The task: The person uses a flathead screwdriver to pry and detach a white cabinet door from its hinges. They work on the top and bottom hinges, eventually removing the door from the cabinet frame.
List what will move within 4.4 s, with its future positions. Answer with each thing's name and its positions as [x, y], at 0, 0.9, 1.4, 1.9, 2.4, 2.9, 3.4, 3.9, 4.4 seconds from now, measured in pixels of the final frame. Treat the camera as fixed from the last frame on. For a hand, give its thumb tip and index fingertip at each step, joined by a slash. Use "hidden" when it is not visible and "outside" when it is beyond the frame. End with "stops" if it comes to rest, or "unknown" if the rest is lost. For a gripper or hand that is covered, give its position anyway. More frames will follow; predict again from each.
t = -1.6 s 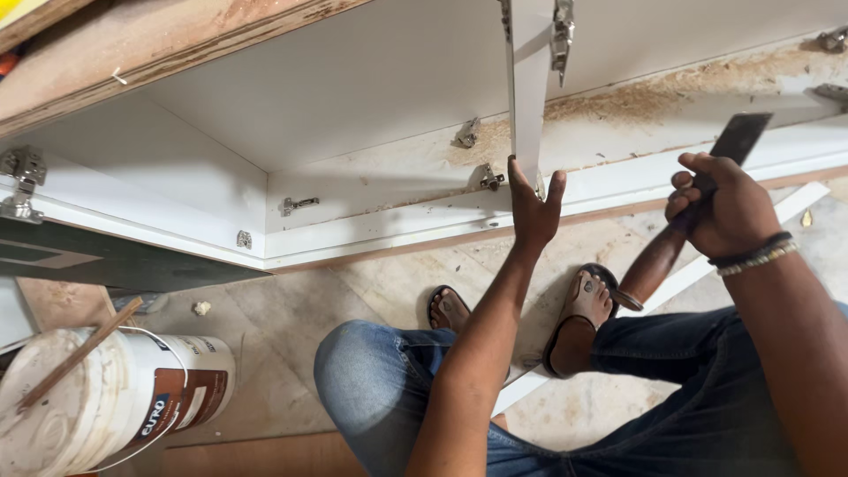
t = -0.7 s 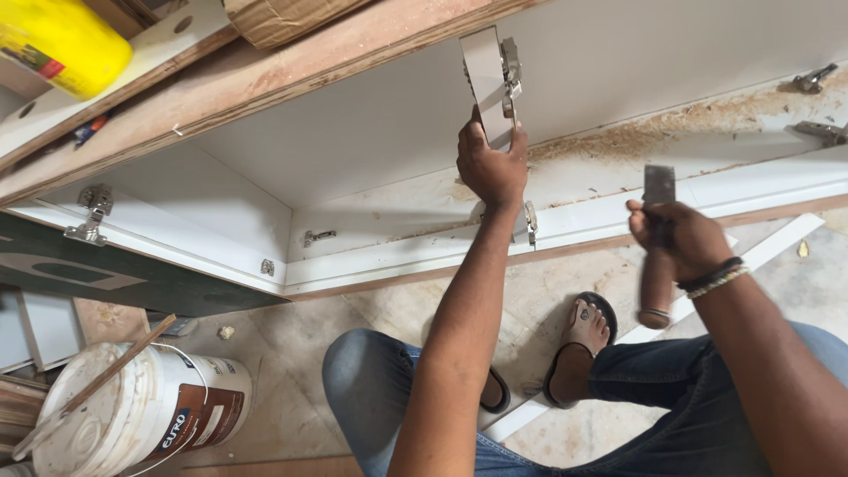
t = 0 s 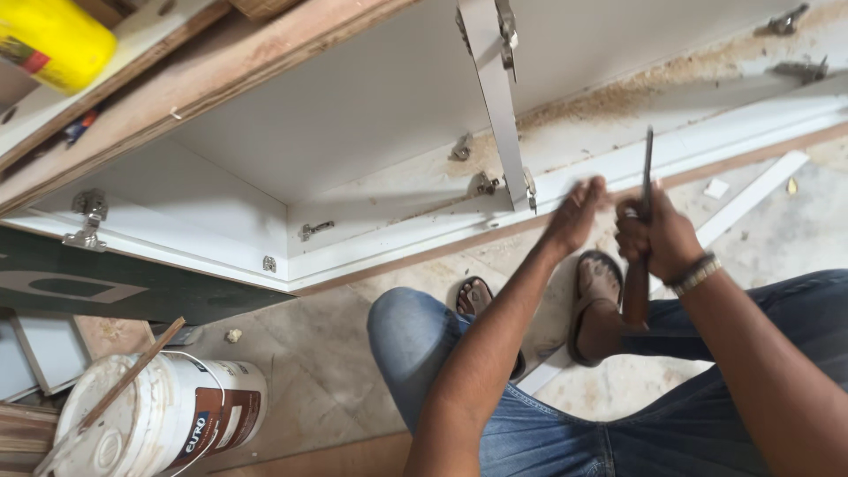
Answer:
wooden-handled chisel: [643, 228] [565, 207] [554, 206] [544, 197] [542, 190] [549, 193] [539, 181] [535, 169] [530, 167]
left hand: [601, 180]/[608, 179] [570, 222]/[583, 252] [569, 222]/[585, 251] [561, 219]/[575, 248] [558, 209]/[571, 238] [560, 212]/[582, 237] [557, 203]/[572, 235] [550, 189]/[568, 214] [545, 195]/[567, 221]
right hand: [655, 178]/[626, 211] [564, 175]/[563, 206] [551, 176]/[554, 205] [549, 164]/[549, 197] [544, 159]/[545, 192] [548, 157]/[549, 191] [542, 152]/[544, 187] [537, 138]/[539, 174] [531, 135]/[535, 171]

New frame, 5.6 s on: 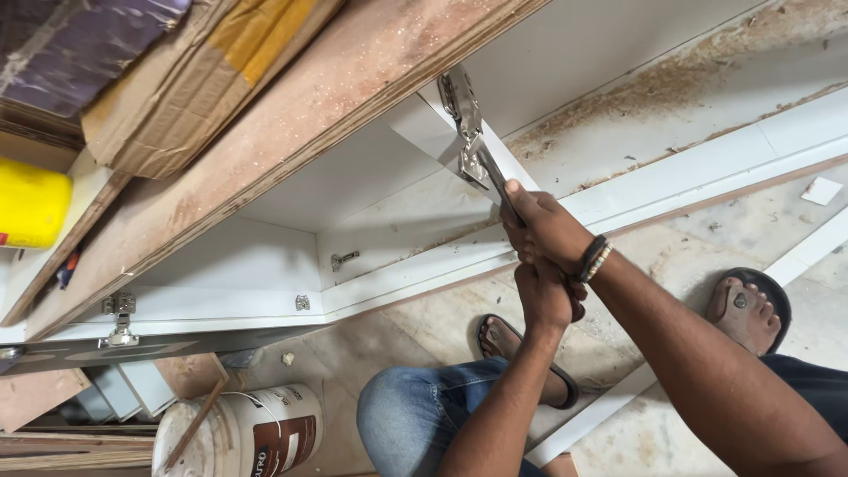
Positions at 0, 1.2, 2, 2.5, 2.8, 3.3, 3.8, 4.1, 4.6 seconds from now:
wooden-handled chisel: [519, 219] [536, 283] [546, 282] [546, 289] [553, 272] [544, 283] [479, 262] [483, 246] [510, 229]
left hand: [535, 242]/[570, 280] [547, 289]/[552, 321] [557, 282]/[561, 320] [557, 296]/[560, 325] [558, 292]/[577, 316] [557, 312]/[556, 320] [433, 367]/[446, 328] [409, 341]/[441, 319] [527, 356]/[512, 322]
right hand: [512, 180]/[519, 224] [620, 81]/[605, 113] [503, 142]/[513, 133] [589, 116]/[585, 131] [614, 144]/[612, 151] [520, 239]/[523, 242] [436, 267]/[431, 244] [435, 251]/[435, 220] [444, 250]/[442, 215]

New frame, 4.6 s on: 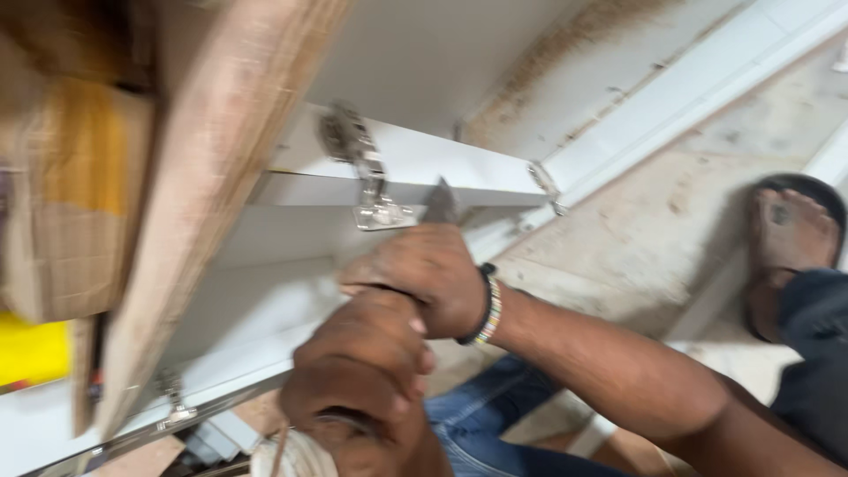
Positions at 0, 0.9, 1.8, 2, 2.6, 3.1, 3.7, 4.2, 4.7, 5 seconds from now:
wooden-handled chisel: [404, 285] [485, 253] [517, 219] [553, 226] [527, 212] [405, 320] [421, 305] [400, 283] [343, 419] [366, 368]
left hand: [367, 474]/[400, 401] [472, 320]/[489, 304] [519, 230]/[528, 216] [492, 242]/[485, 227] [542, 213]/[501, 197] [414, 295]/[419, 308] [436, 287]/[441, 305] [401, 270]/[420, 277] [385, 438]/[354, 412] outside
right hand: [358, 307]/[344, 274] [441, 273]/[450, 248] [489, 212]/[502, 199] [538, 222]/[537, 208] [550, 229]/[546, 205] [597, 200]/[612, 187] [627, 207]/[619, 146] [535, 76]/[534, 78] [396, 293]/[398, 297] [352, 363]/[356, 371]

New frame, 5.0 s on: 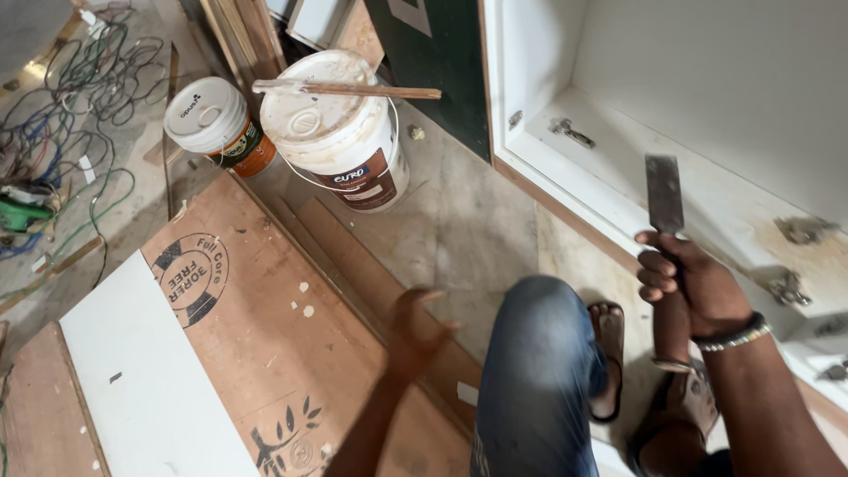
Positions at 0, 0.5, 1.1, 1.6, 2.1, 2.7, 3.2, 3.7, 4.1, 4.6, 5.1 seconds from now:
wooden-handled chisel: [668, 258] [565, 151] [581, 137] [722, 265] [681, 292] [699, 253] [703, 265] [699, 259] [687, 205] [673, 216] [692, 173]
left hand: [465, 333]/[439, 289] [383, 345]/[374, 333] [382, 347]/[384, 341] [509, 75]/[495, 56] [530, 47]/[497, 25] [532, 27]/outside [518, 18]/outside outside [516, 69]/[494, 63] [508, 42]/[498, 59] [507, 60]/[507, 58]
right hand: [664, 239]/[641, 242] [548, 149]/[552, 154] [556, 128]/[568, 147] [698, 264]/[696, 274] [663, 293]/[657, 294] [676, 258]/[674, 264] [684, 265]/[682, 269] [682, 261]/[680, 262] [663, 204]/[677, 220] [653, 212]/[664, 225] [648, 191]/[647, 195]

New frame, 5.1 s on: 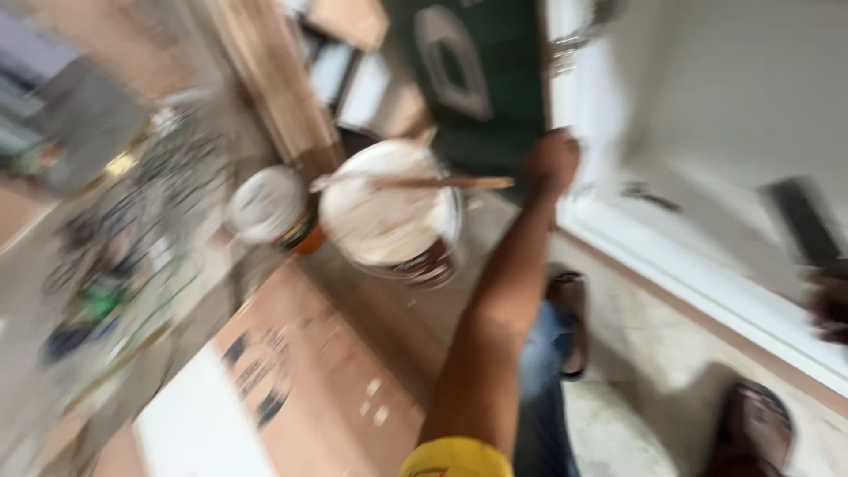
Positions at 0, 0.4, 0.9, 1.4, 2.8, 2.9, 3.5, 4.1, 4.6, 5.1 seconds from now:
wooden-handled chisel: [824, 262] [744, 252] [666, 242] [607, 234] [568, 219] [567, 219] [570, 217] [576, 201] [570, 207] [570, 208]
left hand: [572, 138]/[570, 134] [627, 163]/[621, 157] [666, 213]/[656, 207] [604, 186]/[610, 198] [579, 180]/[565, 190] [578, 180]/[563, 190] [579, 179]/[563, 189] stops
right hand: [763, 281]/[760, 284] [630, 306]/[635, 307] [589, 276]/[596, 275] [611, 261]/[618, 252] [578, 234]/[566, 238] [576, 233]/[570, 235] [575, 232]/[567, 235] [591, 215]/[569, 224] [574, 221]/[573, 222] [570, 224]/[563, 226]

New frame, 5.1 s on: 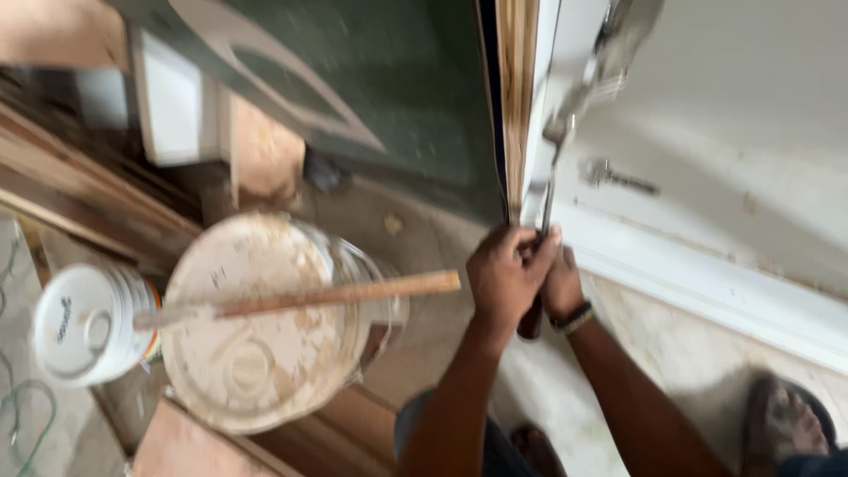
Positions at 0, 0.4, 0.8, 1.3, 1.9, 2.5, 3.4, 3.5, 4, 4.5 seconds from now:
wooden-handled chisel: [541, 249] [538, 253] [540, 248] [535, 262] [539, 254] [540, 255] [547, 234] [544, 240] [540, 230] [546, 224]
left hand: [558, 233]/[534, 238] [559, 231]/[531, 235] [561, 218]/[528, 220] [557, 224]/[527, 221] [553, 225]/[521, 218] [536, 227]/[515, 218] [538, 219]/[521, 215] [537, 224]/[521, 220] [553, 217]/[528, 209] [542, 214]/[505, 197]
right hand: [540, 255]/[529, 250] [547, 247]/[527, 247] [537, 247]/[532, 231] [527, 256]/[524, 240] [537, 249]/[537, 232] [534, 251]/[535, 235] [563, 221]/[527, 244] [556, 225]/[530, 239] [528, 247]/[526, 244] [567, 203]/[523, 229]

